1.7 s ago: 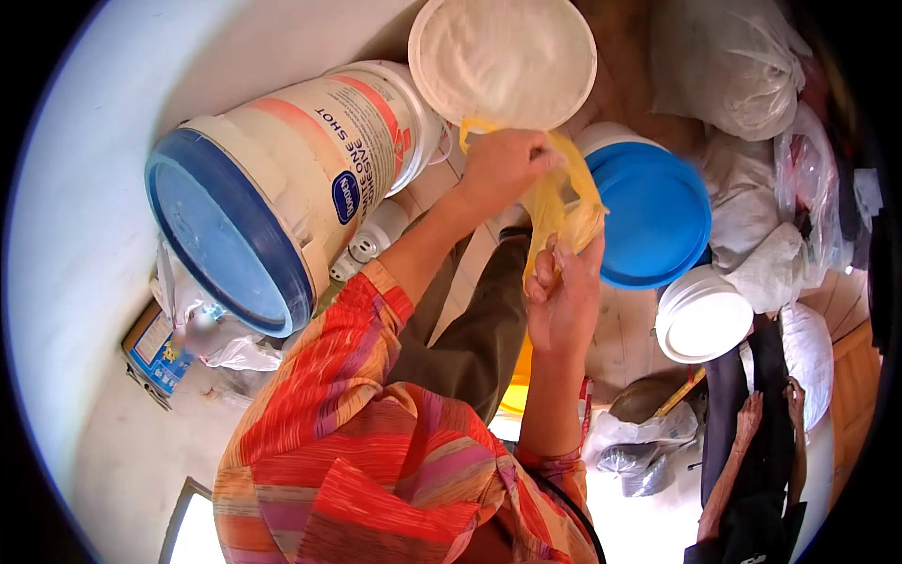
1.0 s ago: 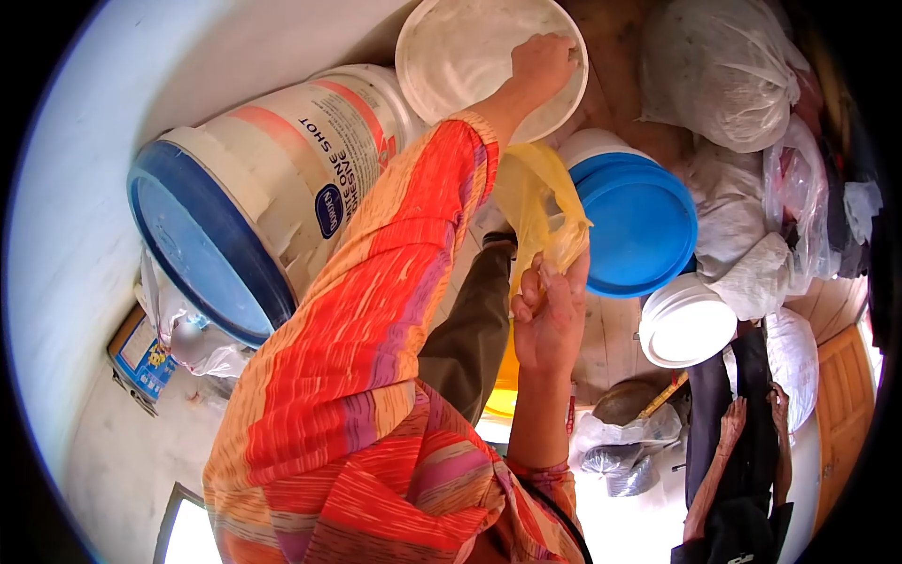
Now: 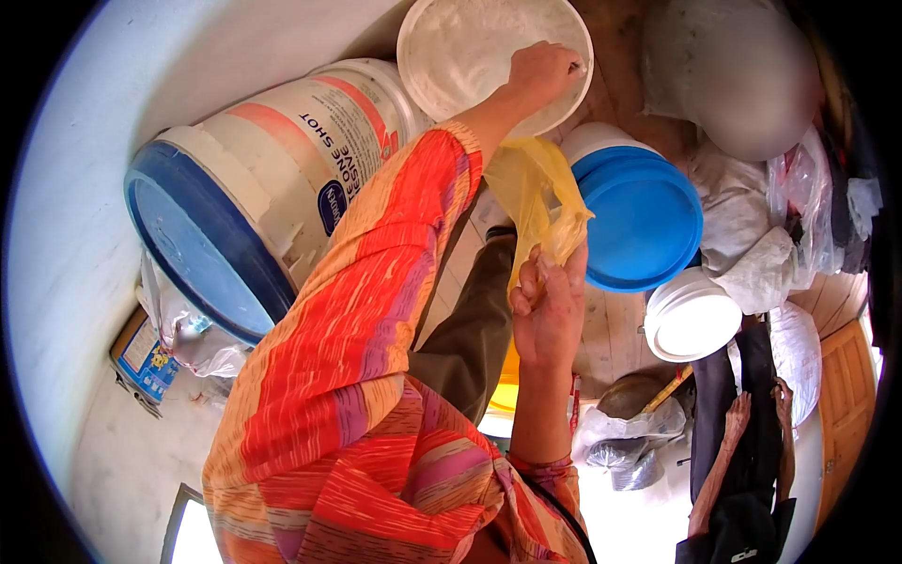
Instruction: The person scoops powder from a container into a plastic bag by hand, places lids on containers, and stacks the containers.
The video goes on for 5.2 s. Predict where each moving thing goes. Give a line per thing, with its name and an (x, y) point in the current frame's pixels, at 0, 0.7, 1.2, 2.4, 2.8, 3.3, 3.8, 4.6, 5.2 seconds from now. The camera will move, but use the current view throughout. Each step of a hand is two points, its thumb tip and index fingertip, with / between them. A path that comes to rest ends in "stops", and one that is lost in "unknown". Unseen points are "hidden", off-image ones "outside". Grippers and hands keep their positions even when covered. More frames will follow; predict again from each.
yellow plastic bag: (544, 195) (543, 195) (561, 195) (560, 200) (556, 199) (555, 202) (563, 208) (568, 207) (571, 200)
left hand: (578, 71)/(575, 67) (566, 97)/(570, 93) (553, 98)/(550, 88) (572, 62)/(568, 56) (563, 96)/(564, 88) (560, 104)/(560, 99) (545, 167)/(543, 156) outside (439, 5)/(444, 4)
right hand: (546, 255)/(572, 217) (546, 256)/(570, 216) (578, 246)/(599, 210) (560, 258)/(583, 220) (555, 256)/(580, 218) (557, 256)/(577, 221) (564, 247)/(581, 215) (558, 265)/(576, 231) (541, 254)/(556, 225)

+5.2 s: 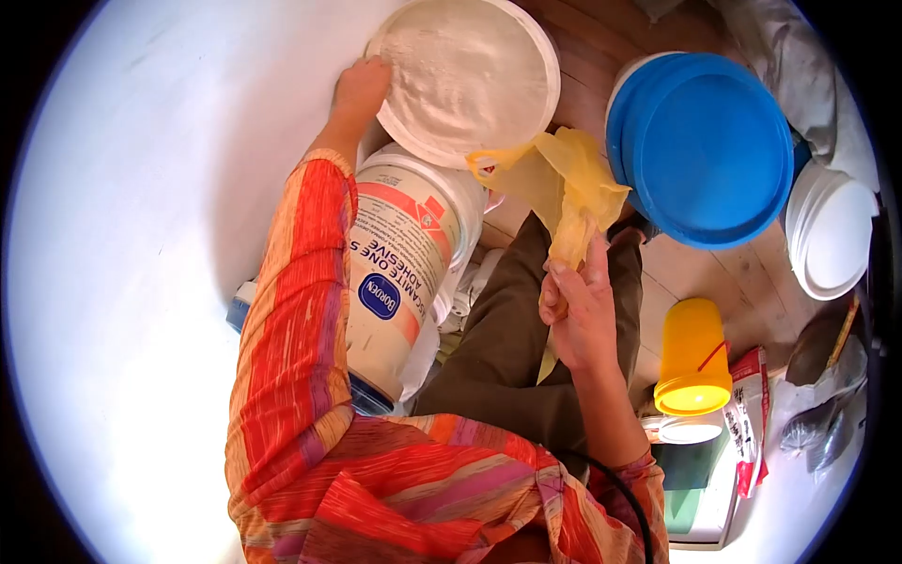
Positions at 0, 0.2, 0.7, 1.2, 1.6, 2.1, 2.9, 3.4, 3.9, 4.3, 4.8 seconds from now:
yellow plastic bag: (571, 180) (570, 187) (576, 188) (570, 193) (566, 190) (583, 204) (560, 213) (541, 181) (537, 181) stops
left hand: (377, 80)/(381, 75) (376, 78)/(378, 77) (387, 101)/(383, 90) (387, 105)/(384, 101) (400, 104)/(393, 96) (474, 148)/(471, 132) (519, 174)/(515, 166) (391, 93)/(382, 87) (406, 83)/(398, 83) (392, 67)/(386, 68) (411, 66)/(400, 59)
right hand: (557, 264)/(582, 216) (553, 266)/(578, 218) (558, 267)/(581, 219) (555, 267)/(580, 219) (554, 269)/(579, 219) (571, 261)/(595, 213) (563, 272)/(590, 223) (547, 244)/(571, 199) (545, 246)/(568, 202) (540, 245)/(555, 205) (539, 241)/(558, 200)

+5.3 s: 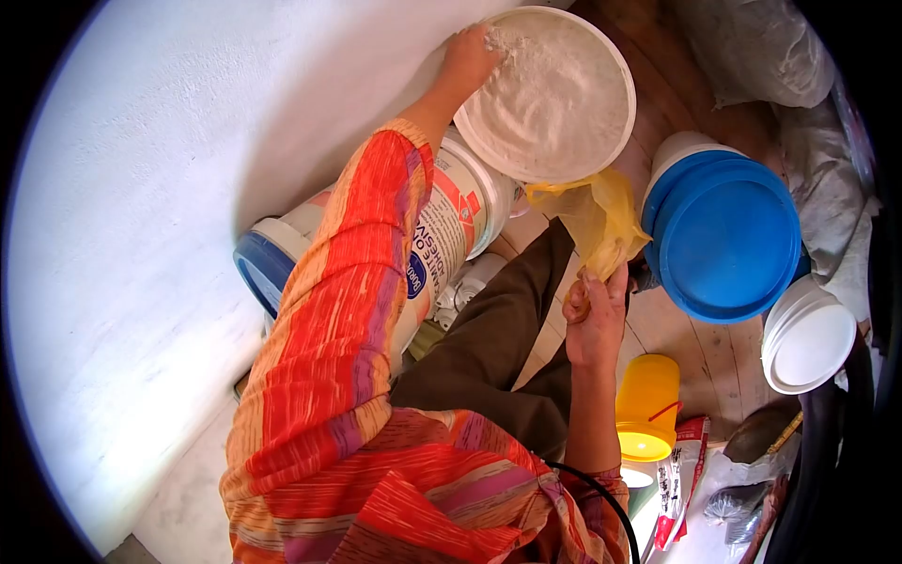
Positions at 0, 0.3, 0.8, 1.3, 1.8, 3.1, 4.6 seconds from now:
yellow plastic bag: (599, 216) (599, 217) (600, 217) (603, 217) (604, 217) (606, 223) (609, 254)
left hand: (501, 50)/(489, 29) (527, 67)/(521, 56) (529, 50)/(522, 38) (520, 53)/(515, 38) (552, 73)/(547, 62) (575, 74)/(566, 66) (555, 128)/(542, 102)
right hand: (589, 274)/(610, 242) (592, 277)/(611, 245) (588, 275)/(605, 245) (588, 274)/(611, 243) (593, 274)/(613, 244) (595, 281)/(613, 251) (598, 308)/(616, 274)

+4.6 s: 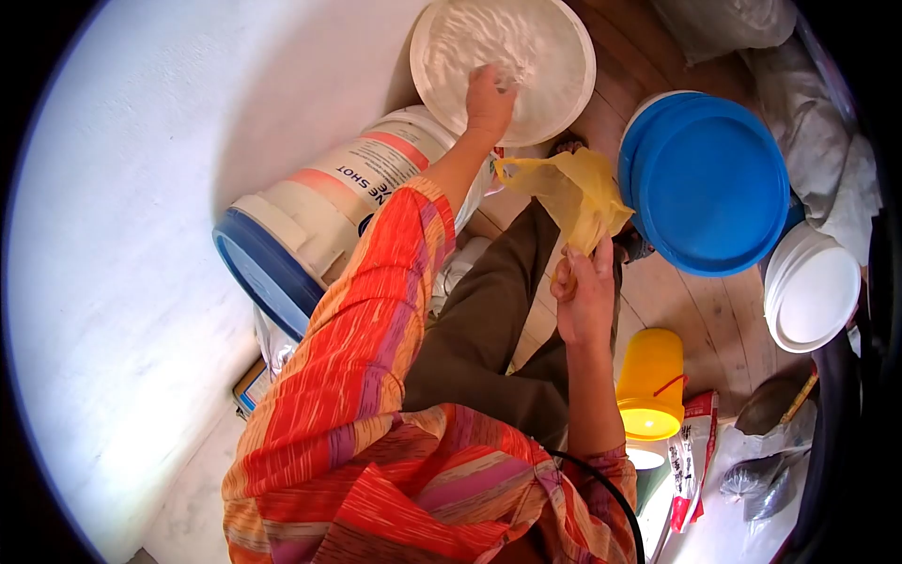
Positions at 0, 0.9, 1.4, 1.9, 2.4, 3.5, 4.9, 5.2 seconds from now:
yellow plastic bag: (579, 195) (575, 177) (580, 182) (566, 213) (566, 201) (552, 165) (576, 197) (572, 216)
left hand: (519, 91)/(504, 68) (511, 79)/(506, 69) (538, 143)/(539, 134) (556, 184)/(548, 184) (438, 73)/(434, 71) (440, 64)/(439, 60) (580, 200)/(576, 192) (473, 106)/(473, 104)
right hand: (574, 250)/(592, 217) (579, 228)/(594, 198) (578, 225)/(593, 199) (568, 265)/(585, 236) (580, 270)/(600, 237) (561, 234)/(579, 202) (576, 260)/(589, 229) (583, 272)/(599, 235)

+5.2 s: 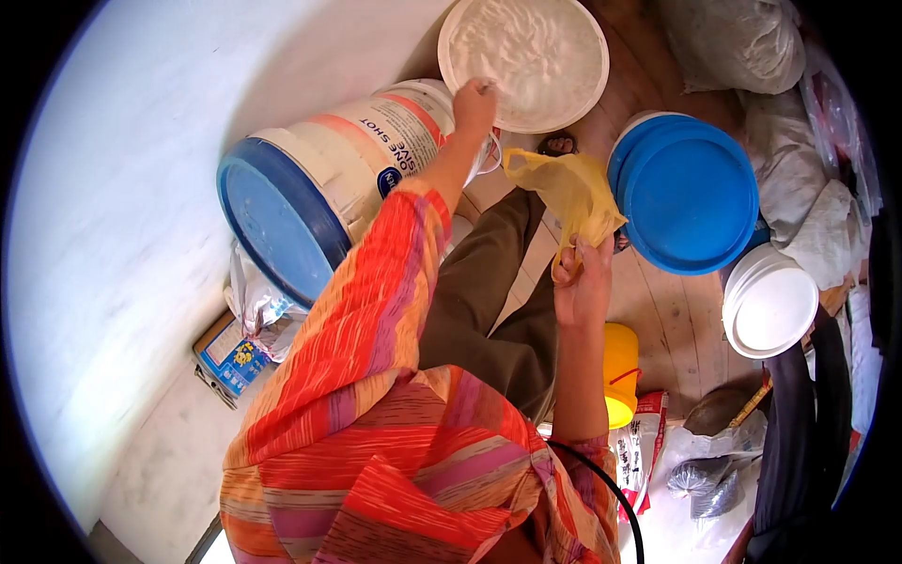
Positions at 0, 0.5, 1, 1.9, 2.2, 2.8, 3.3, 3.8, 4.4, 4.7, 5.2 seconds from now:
yellow plastic bag: (576, 195) (567, 180) (558, 155) (565, 152) (569, 155) (568, 153) (572, 159) (585, 168) (580, 172) (572, 165) (561, 152)
left hand: (492, 89)/(491, 88) (490, 62)/(483, 59) (504, 27)/(485, 17) (506, 35)/(497, 26) (497, 36)/(493, 33) (505, 61)/(502, 57) (512, 51)/(508, 50) (545, 123)/(549, 119) (585, 180)/(579, 177) (571, 165)/(569, 159) (469, 16)/(468, 19)
right hand: (581, 241)/(595, 215) (573, 238)/(588, 213) (563, 214)/(577, 190) (568, 207)/(581, 186) (574, 209)/(584, 187) (569, 208)/(583, 186) (571, 208)/(586, 183) (580, 203)/(593, 179) (575, 222)/(588, 200) (573, 214)/(585, 192) (572, 206)/(583, 185)

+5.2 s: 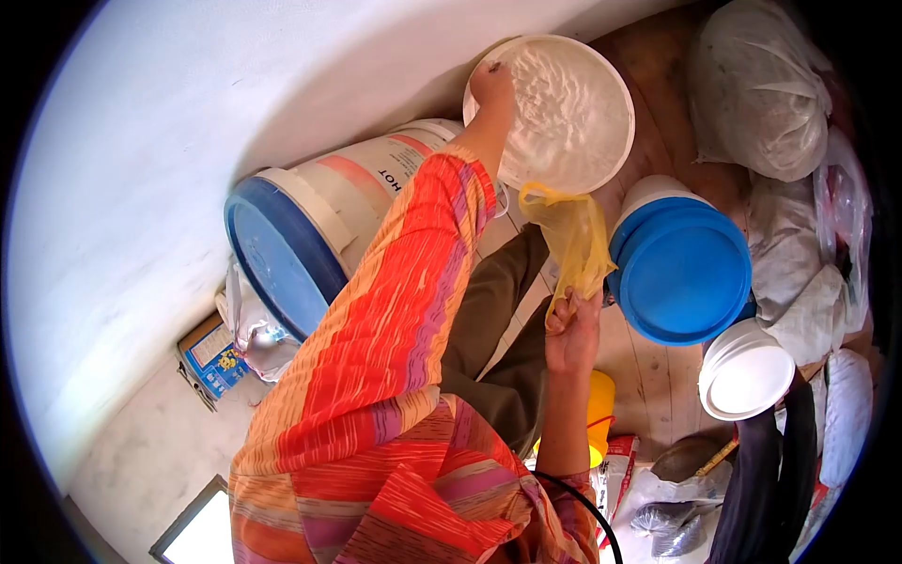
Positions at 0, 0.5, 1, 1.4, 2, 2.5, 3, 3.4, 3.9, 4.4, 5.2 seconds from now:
yellow plastic bag: (575, 238) (576, 227) (583, 229) (594, 237) (591, 241) (588, 256) (587, 270) (579, 272) (563, 277) stops
left hand: (502, 65)/(501, 67) (522, 45)/(508, 46) (544, 47)/(538, 51) (556, 48)/(543, 45) (586, 92)/(588, 89) (585, 71)/(583, 59) (618, 147)/(618, 129) (574, 184)/(583, 173) (597, 164)/(613, 150) (556, 179)/(569, 170) (533, 186)/(544, 173)
right hand: (577, 295)/(589, 272) (574, 278)/(584, 256) (580, 279)/(589, 255) (590, 289)/(597, 266) (585, 296)/(595, 272) (578, 313)/(590, 287) (573, 321)/(583, 296) (566, 325)/(575, 303) (553, 325)/(566, 301) stops

